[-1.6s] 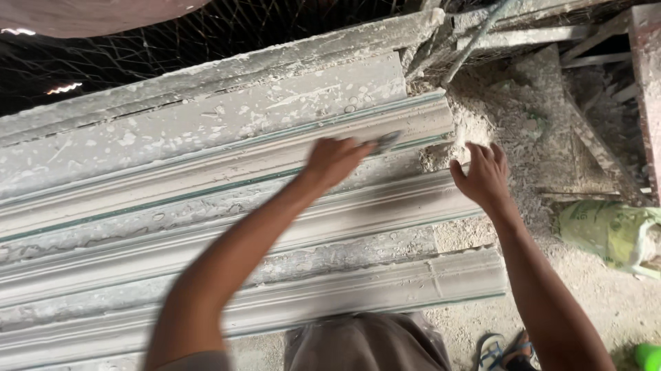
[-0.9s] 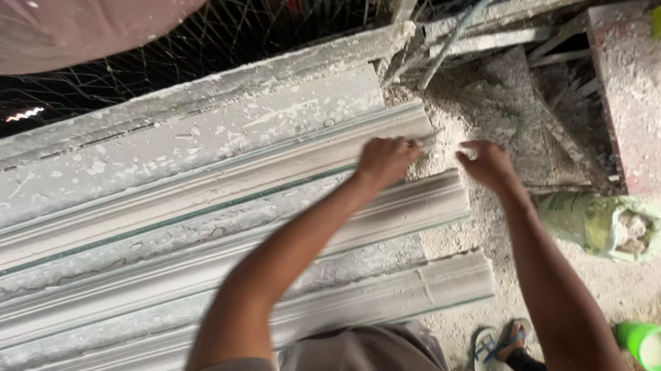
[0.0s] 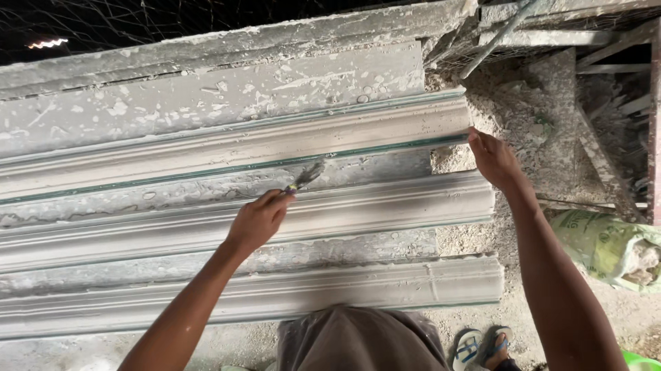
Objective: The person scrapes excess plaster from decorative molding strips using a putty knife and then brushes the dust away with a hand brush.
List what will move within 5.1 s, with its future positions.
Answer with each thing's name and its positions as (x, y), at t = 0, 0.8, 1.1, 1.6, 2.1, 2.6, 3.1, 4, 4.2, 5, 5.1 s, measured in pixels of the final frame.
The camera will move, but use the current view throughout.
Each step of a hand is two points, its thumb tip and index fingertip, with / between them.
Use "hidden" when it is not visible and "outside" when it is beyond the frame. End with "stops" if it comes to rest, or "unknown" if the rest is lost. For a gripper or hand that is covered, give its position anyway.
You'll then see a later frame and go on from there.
putty knife with purple handle: (294, 187) (409, 162) (380, 168) (434, 165) (326, 199) (374, 178) (389, 167) (204, 190) (141, 199) outside outside
left hand: (284, 213)/(295, 204) (395, 196)/(404, 182) (372, 195)/(381, 187) (438, 189)/(445, 178) (344, 231)/(322, 205) (416, 197)/(379, 188) (423, 179)/(389, 176) (235, 199)/(220, 190) (176, 205)/(151, 196) (26, 223)/(27, 217) (12, 225)/(13, 217)
right hand: (467, 136)/(467, 138) (486, 123)/(470, 135) (485, 104)/(477, 113) (484, 97)/(478, 99) (384, 155)/(386, 110) (382, 163)/(378, 113) (375, 146)/(378, 108) (373, 168)/(375, 108) (370, 160)/(377, 105) (185, 183)/(195, 139) (182, 183)/(193, 139)

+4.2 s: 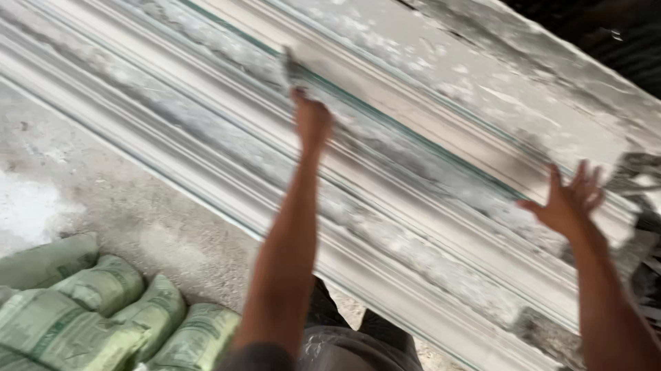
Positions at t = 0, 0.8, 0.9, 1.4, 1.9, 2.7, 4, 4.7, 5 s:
putty knife with purple handle: (294, 85) outside outside outside outside outside outside outside outside
left hand: (317, 113)/(302, 88) (176, 24)/(171, 19) (162, 15)/(159, 9) (142, 9)/(138, 10) outside outside outside outside outside
right hand: (514, 203)/(554, 163) (337, 100)/(373, 71) (336, 99)/(372, 70) (286, 59)/(321, 35) (182, 3)/outside (182, 2)/outside outside outside outside

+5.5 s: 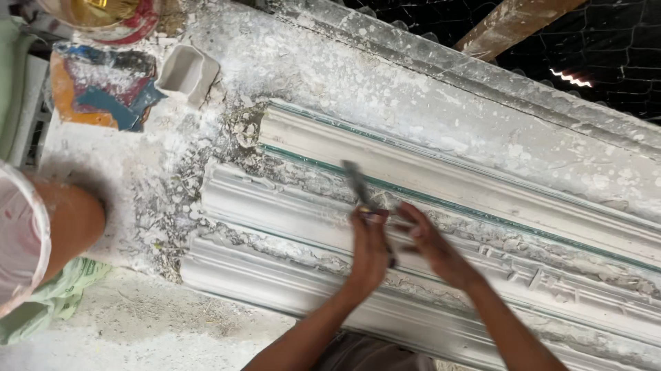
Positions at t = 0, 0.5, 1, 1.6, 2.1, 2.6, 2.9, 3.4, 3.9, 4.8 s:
putty knife with purple handle: (365, 203) (411, 149) (300, 99) (422, 137) (380, 130) (378, 125) (393, 145) (484, 165) (565, 192) outside
left hand: (374, 220)/(372, 213) (391, 154)/(399, 139) (274, 112)/(280, 105) (406, 146)/(389, 133) (374, 138)/(368, 126) (366, 108)/(369, 113) (368, 139)/(393, 142) (466, 161)/(464, 166) (552, 188)/(546, 191) outside/(651, 221)
right hand: (414, 233)/(402, 207) (433, 176)/(414, 154) (313, 110)/(294, 107) (422, 161)/(427, 138) (549, 226)/(613, 232) (562, 247)/(586, 250) (555, 248)/(582, 248) (561, 247)/(616, 253) (560, 239)/(624, 250) outside

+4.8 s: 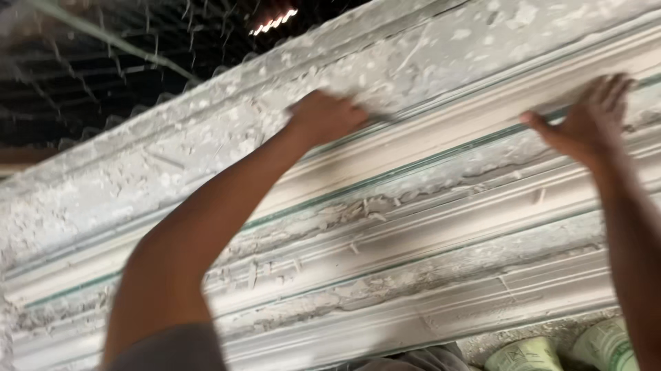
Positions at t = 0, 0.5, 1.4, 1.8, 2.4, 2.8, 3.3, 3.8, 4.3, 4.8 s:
putty knife with purple handle: (370, 117) (556, 33) outside outside outside (479, 240) outside outside outside (73, 244)
left hand: (366, 127)/(360, 122) (535, 40)/(537, 45) outside outside outside (489, 239)/(491, 246) outside outside outside (37, 316)/(32, 297)
right hand: (522, 120)/(608, 80) (513, 113)/(590, 79) outside outside outside outside (503, 356)/(499, 352) outside outside (71, 257)/(91, 243)

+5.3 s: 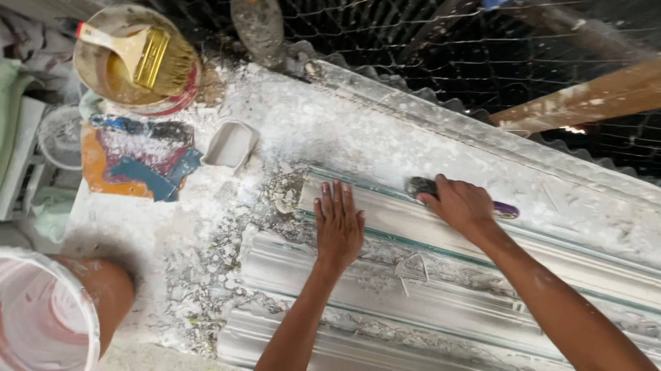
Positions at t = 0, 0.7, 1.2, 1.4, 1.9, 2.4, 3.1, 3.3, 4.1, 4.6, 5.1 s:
putty knife with purple handle: (432, 191) (315, 156) (314, 146) (306, 158) (468, 206) (400, 186) (433, 217) (619, 268) (463, 210) (560, 234) (619, 246)
left hand: (362, 217)/(346, 191) (321, 206)/(298, 189) (321, 163)/(309, 163) (310, 169)/(289, 165) (437, 211)/(437, 219) (410, 199)/(383, 200) (420, 227)/(434, 214) (606, 274)/(597, 269) (481, 222)/(446, 218) (564, 245)/(541, 245) (633, 266)/(598, 253)
right hand: (415, 203)/(437, 196) (313, 176)/(330, 166) (432, 244)/(431, 212) (516, 263)/(532, 261) (532, 281)/(585, 284) (532, 280)/(585, 283) (533, 280)/(578, 277) (548, 300)/(556, 288) (643, 308)/outside (651, 307)/outside (644, 306)/outside

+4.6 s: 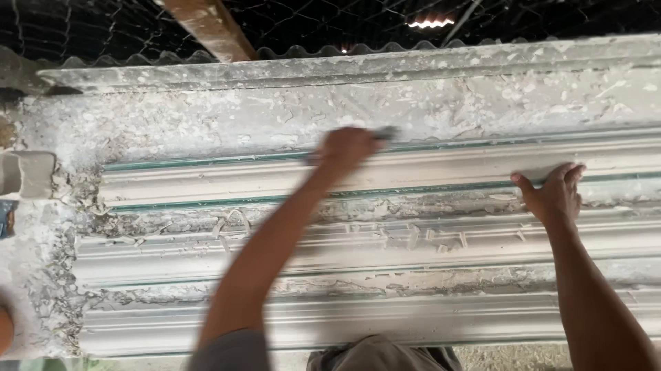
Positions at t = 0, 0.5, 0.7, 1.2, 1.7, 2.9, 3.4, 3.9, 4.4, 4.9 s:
putty knife with purple handle: (374, 137) (441, 126) (600, 122) (420, 139) (635, 126) (562, 131) outside (634, 122) outside outside
left hand: (377, 147)/(366, 155) (458, 141)/(429, 142) (610, 134)/(579, 137) (446, 148)/(412, 156) (613, 147)/(623, 138) (587, 139)/(539, 154) outside outside/(616, 137) outside outside
right hand: (514, 178)/(575, 167) (514, 179)/(573, 166) (511, 195)/(554, 172) outside outside outside outside outside outside outside

